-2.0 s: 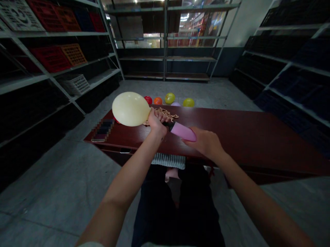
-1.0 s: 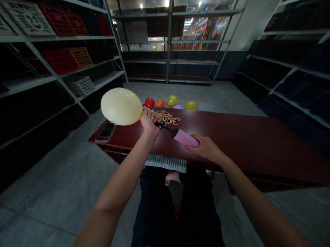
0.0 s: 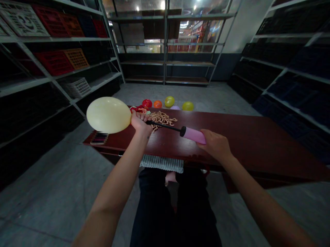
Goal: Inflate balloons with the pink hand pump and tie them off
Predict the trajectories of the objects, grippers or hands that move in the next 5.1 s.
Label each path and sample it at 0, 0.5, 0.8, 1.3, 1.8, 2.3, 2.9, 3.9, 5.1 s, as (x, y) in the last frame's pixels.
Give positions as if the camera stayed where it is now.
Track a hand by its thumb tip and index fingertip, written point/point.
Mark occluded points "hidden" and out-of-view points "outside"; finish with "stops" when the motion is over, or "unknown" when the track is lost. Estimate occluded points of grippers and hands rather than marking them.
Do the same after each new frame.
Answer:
pale yellow balloon: (109, 115) (129, 119) (127, 118) (112, 118) (128, 122) (114, 115) (131, 118) (131, 110) (130, 114)
pink hand pump: (189, 134) (181, 135) (181, 136) (187, 135) (175, 136) (182, 139) (171, 139) (177, 139) (176, 137)
left hand: (135, 109)/(137, 118) (155, 115)/(157, 124) (149, 115)/(150, 122) (137, 114)/(138, 121) (150, 118)/(151, 126) (138, 112)/(138, 121) (152, 118)/(150, 128) (153, 112)/(150, 122) (153, 115)/(152, 124)
right hand: (199, 140)/(201, 133) (188, 142)/(191, 135) (190, 142)/(193, 135) (194, 144)/(196, 136) (182, 143)/(186, 137) (190, 147)/(194, 140) (178, 148)/(184, 143) (181, 149)/(187, 145) (182, 145)/(187, 140)

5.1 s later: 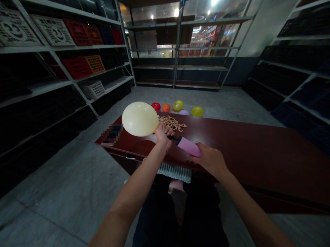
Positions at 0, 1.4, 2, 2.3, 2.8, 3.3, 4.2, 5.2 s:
pale yellow balloon: (140, 119) (137, 123) (126, 122) (137, 122) (128, 119) (120, 121) (121, 120) (136, 119)
pink hand pump: (186, 145) (188, 140) (203, 147) (191, 144) (185, 142) (199, 147) (198, 147) (194, 144)
left hand: (162, 121)/(162, 129) (162, 120)/(164, 130) (151, 119)/(152, 128) (162, 121)/(163, 130) (154, 118)/(155, 127) (148, 120)/(149, 128) (149, 118)/(149, 126) (162, 119)/(161, 127)
right hand: (192, 154)/(196, 148) (195, 147)/(196, 137) (211, 153)/(214, 146) (198, 151)/(202, 145) (191, 148)/(197, 144) (203, 153)/(209, 149) (203, 151)/(208, 147) (198, 150)/(205, 147)

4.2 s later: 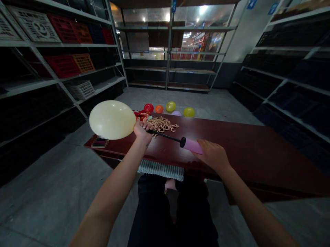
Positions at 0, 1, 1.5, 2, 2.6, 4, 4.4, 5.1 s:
pale yellow balloon: (112, 120) (128, 119) (125, 126) (135, 116) (119, 120) (105, 117) (120, 119) (121, 116)
pink hand pump: (189, 145) (185, 142) (191, 145) (182, 142) (193, 147) (190, 145) (187, 143) (194, 151)
left hand: (141, 118)/(142, 126) (155, 119)/(154, 126) (151, 119)/(152, 127) (161, 120)/(161, 128) (145, 118)/(147, 125) (139, 115)/(138, 123) (150, 117)/(151, 127) (149, 118)/(149, 125)
right hand: (194, 149)/(199, 145) (189, 149)/(196, 145) (194, 150)/(200, 147) (183, 148)/(190, 145) (197, 152)/(203, 149) (194, 151)/(199, 145) (188, 149)/(195, 145) (196, 157)/(202, 153)

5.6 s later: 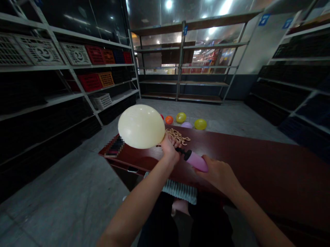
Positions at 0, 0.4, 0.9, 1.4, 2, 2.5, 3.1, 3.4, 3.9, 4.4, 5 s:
pale yellow balloon: (141, 126) (141, 128) (134, 127) (139, 126) (136, 129) (125, 130) (140, 135) (128, 133) (135, 129) (145, 132) (131, 122)
pink hand pump: (194, 160) (193, 159) (211, 166) (195, 156) (199, 159) (206, 162) (191, 158) (201, 162) (198, 165) (192, 159) (205, 164)
left hand: (167, 131)/(169, 140) (169, 132)/(169, 141) (159, 130)/(159, 137) (167, 128)/(169, 138) (163, 131)/(162, 138) (157, 129)/(159, 137) (168, 136)/(167, 143) (158, 134)/(157, 141) (162, 131)/(163, 141) (169, 136)/(170, 143) (158, 125)/(160, 135)
right hand: (197, 167)/(203, 163) (195, 166)/(203, 163) (213, 173)/(218, 168) (196, 164)/(201, 160) (202, 165)/(208, 160) (207, 170)/(211, 164) (194, 165)/(201, 159) (204, 169)/(209, 161) (198, 171)/(202, 166) (196, 165)/(202, 159) (205, 172)/(209, 168)

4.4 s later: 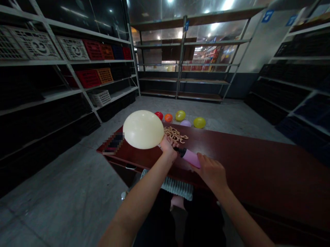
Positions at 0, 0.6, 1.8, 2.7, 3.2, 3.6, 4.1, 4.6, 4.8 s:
pale yellow balloon: (143, 130) (128, 119) (121, 120) (137, 126) (122, 121) (135, 121) (130, 124) (125, 117) (138, 109)
pink hand pump: (189, 156) (201, 162) (202, 163) (194, 161) (199, 161) (189, 153) (193, 159) (197, 160) (191, 155)
left hand: (166, 133)/(167, 140) (156, 123)/(158, 132) (151, 125)/(153, 133) (165, 132)/(164, 140) (153, 123)/(154, 132) (167, 125)/(169, 137) (157, 128)/(157, 136) (155, 120)/(156, 130) (165, 120)/(166, 132)
right hand: (193, 162)/(199, 157) (201, 170)/(205, 165) (203, 172)/(205, 165) (200, 169)/(203, 162) (201, 171)/(203, 163) (191, 163)/(196, 156) (198, 167)/(202, 158) (197, 168)/(202, 161) (192, 164)/(196, 158)

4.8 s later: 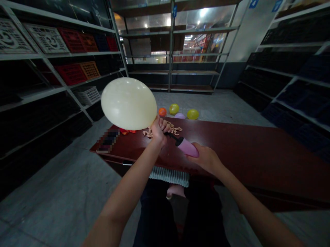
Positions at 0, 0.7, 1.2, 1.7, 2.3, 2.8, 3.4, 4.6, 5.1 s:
pale yellow balloon: (129, 104) (128, 121) (115, 123) (130, 120) (117, 122) (129, 122) (120, 125) (125, 126) (111, 122)
pink hand pump: (185, 146) (189, 152) (191, 152) (183, 148) (193, 152) (184, 148) (191, 151) (188, 149) (188, 153)
left hand: (158, 113)/(159, 126) (155, 125)/(154, 133) (148, 123)/(149, 131) (161, 124)/(161, 133) (145, 123)/(146, 130) (160, 125)/(162, 134) (148, 125)/(149, 132) (155, 124)/(154, 132) (144, 123)/(146, 132)
right hand: (186, 154)/(190, 148) (194, 158)/(197, 150) (194, 160)/(198, 153) (186, 155)/(190, 149) (199, 158)/(202, 150) (186, 156)/(191, 150) (196, 158)/(199, 148) (192, 156)/(195, 146) (191, 159)/(194, 150)

